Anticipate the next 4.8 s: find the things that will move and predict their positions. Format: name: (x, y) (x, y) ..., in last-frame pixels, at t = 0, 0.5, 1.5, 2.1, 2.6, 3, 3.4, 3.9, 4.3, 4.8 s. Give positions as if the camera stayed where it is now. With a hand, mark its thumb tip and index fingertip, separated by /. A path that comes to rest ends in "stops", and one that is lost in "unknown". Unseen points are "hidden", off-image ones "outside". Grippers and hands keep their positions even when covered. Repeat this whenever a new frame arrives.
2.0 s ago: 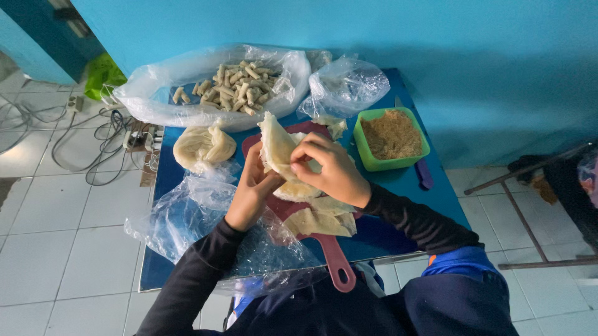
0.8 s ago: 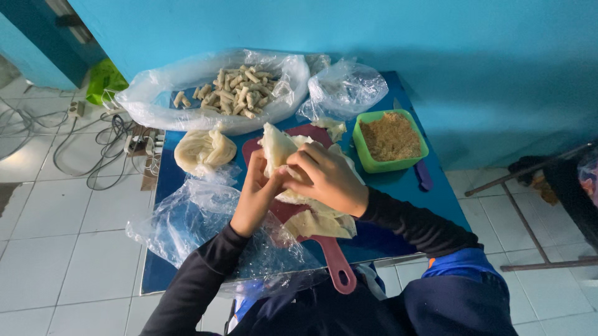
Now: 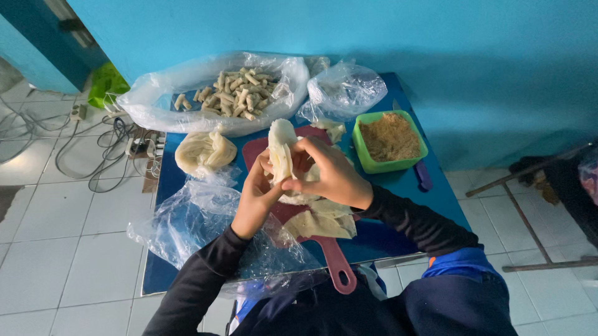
stack of pale yellow spring roll wrappers: (282, 156) (282, 163) (275, 171) (261, 156) (266, 158) (268, 158) (272, 167) (268, 156) (258, 150) (268, 158)
thin round spring roll wrapper: hidden hidden (304, 174) (283, 158) (294, 152) (298, 154) (312, 151) (298, 135) (302, 136) (305, 136)
left hand: (288, 181)/(280, 152) (261, 177)/(263, 147) (260, 169)/(261, 148) (248, 159)/(255, 141) (260, 168)/(264, 146) (274, 175)/(263, 148) (265, 177)/(267, 157) (261, 171)/(264, 154) (261, 173)/(265, 153) (263, 179)/(268, 156)
right hand: (287, 185)/(293, 156) (308, 147)/(305, 142) (306, 167)/(308, 157) (290, 193)/(289, 155) (303, 151)/(305, 134) (296, 169)/(293, 129) (324, 137)/(316, 114) (298, 167)/(306, 106) (297, 152)/(291, 137) (312, 146)/(308, 123)

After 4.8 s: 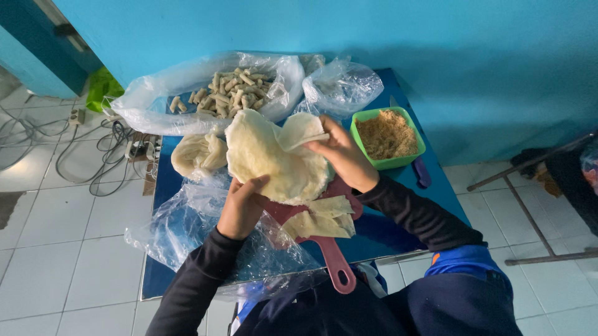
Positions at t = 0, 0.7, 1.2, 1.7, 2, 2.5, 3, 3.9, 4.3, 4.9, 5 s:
stack of pale yellow spring roll wrappers: (265, 159) (270, 170) (248, 214) (246, 206) (242, 176) (253, 221) (239, 215) (291, 157) (276, 152) (282, 150) (286, 152)
thin round spring roll wrapper: (303, 135) (320, 124) (329, 131) (294, 160) (279, 124) (289, 167) (289, 170) hidden hidden hidden hidden
left hand: (261, 179)/(266, 156) (232, 171)/(244, 170) (234, 162)/(250, 155) (263, 165)/(262, 159) (256, 141)/(255, 131) (273, 191)/(273, 187) (253, 192)/(262, 183) (271, 181)/(279, 155) (268, 174)/(275, 149) (295, 191)/(288, 154) (298, 188)/(289, 154)
right hand: (310, 145)/(305, 122) (343, 109)/(335, 88) (336, 119)/(326, 104) (303, 146)/(298, 142) (307, 118)/(303, 114) (317, 179)/(311, 177) (320, 183)/(319, 178) (309, 138)/(304, 122) (305, 199)/(304, 187) (296, 177)/(296, 170) (294, 178)/(294, 170)

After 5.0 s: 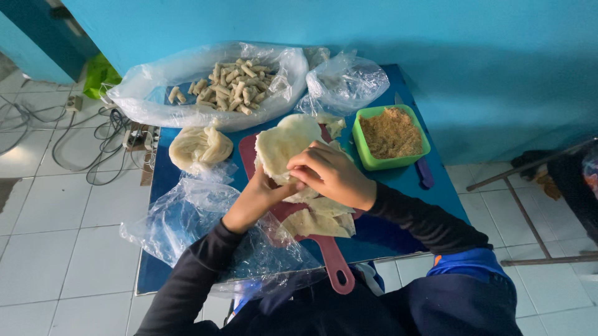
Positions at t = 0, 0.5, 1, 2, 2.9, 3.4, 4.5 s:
stack of pale yellow spring roll wrappers: (287, 147) (290, 158) (292, 157) (292, 164) (294, 171) (293, 162) (259, 149)
thin round spring roll wrapper: hidden hidden hidden hidden (301, 171) hidden (298, 156)
left hand: (297, 185)/(290, 149) (286, 176)/(293, 162) (283, 167)/(291, 157) (288, 174)/(287, 154) (279, 164)/(280, 165) (290, 182)/(283, 168) (235, 149)/(241, 133)
right hand: (294, 174)/(295, 167) (302, 168)/(301, 161) (306, 164)/(310, 156) (306, 163)/(311, 159) (311, 161)/(317, 159) (298, 170)/(308, 160) (313, 140)/(307, 143)

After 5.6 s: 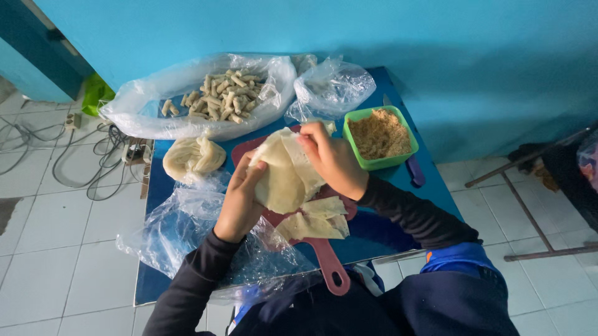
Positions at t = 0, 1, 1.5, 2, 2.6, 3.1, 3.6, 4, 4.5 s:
stack of pale yellow spring roll wrappers: (278, 177) (224, 218) (245, 197) (248, 216) (248, 215) (248, 212) (252, 197) (288, 169) (299, 184)
thin round spring roll wrapper: (304, 161) (319, 165) (275, 142) (281, 171) (282, 172) (285, 172) (276, 166) stops
left hand: (260, 163)/(270, 152) (235, 158)/(248, 155) (250, 150)/(247, 147) (265, 190)/(265, 181) (262, 189)/(266, 170) (257, 184)/(260, 170) (244, 163)/(251, 164) (264, 175)/(277, 160) (275, 178)/(281, 177)
right hand: (299, 140)/(305, 133) (313, 143)/(303, 131) (308, 130)/(301, 112) (318, 178)/(306, 175) (318, 176)/(308, 178) (303, 156)/(295, 147) (295, 184)/(275, 163) (304, 155)/(303, 136) (302, 167)/(297, 144)

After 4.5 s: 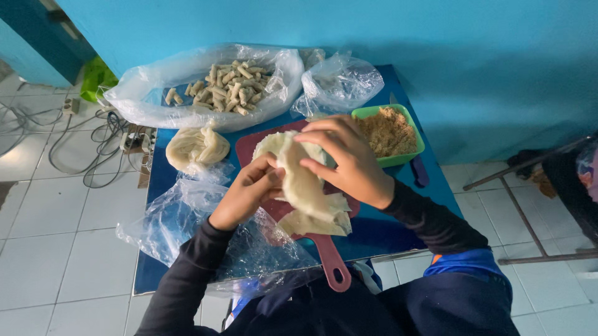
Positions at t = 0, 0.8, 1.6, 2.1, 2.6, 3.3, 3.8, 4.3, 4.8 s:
stack of pale yellow spring roll wrappers: (302, 179) (284, 155) (285, 164) (293, 166) (295, 166) (292, 160) (296, 171) (243, 223) (226, 236)
thin round spring roll wrapper: hidden hidden hidden (317, 156) hidden hidden (325, 131) (344, 166) (297, 176)
left hand: (277, 173)/(284, 171) (285, 173)/(288, 168) (292, 175)/(289, 167) (288, 174)/(286, 161) (292, 179)/(287, 158) (294, 180)/(285, 143) (271, 173)/(279, 148) (254, 170)/(266, 159) (262, 189)/(260, 184)
right hand: (306, 163)/(303, 139) (300, 180)/(306, 161) (308, 163)/(312, 154) (319, 145)/(326, 141) (306, 153)/(304, 145) (290, 174)/(302, 154) (332, 104)/(343, 100) (319, 142)/(318, 146) (323, 165)/(315, 164)

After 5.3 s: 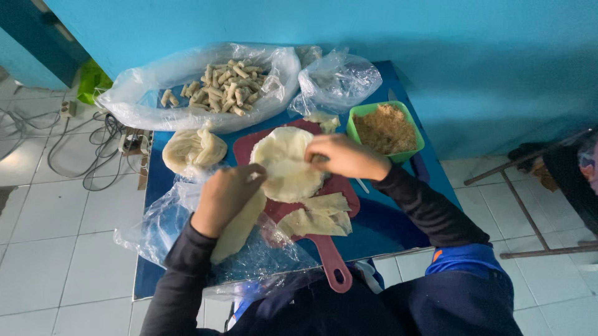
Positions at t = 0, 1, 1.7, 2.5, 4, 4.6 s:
stack of pale yellow spring roll wrappers: (237, 224) (237, 229) (242, 205) (233, 208) (291, 145) (273, 143)
thin round spring roll wrapper: (288, 165) (288, 165) (290, 165) (289, 178) stops
left hand: (263, 175)/(262, 169) (263, 188)/(260, 180) (259, 157)/(251, 147) (255, 178)/(244, 167) (281, 171)/(265, 124) (278, 166)/(249, 122)
right hand: (310, 168)/(308, 160) (313, 181)/(310, 172) (318, 175)/(313, 167) (296, 164)/(291, 153) (308, 133)/(318, 89) (300, 166)/(299, 159)

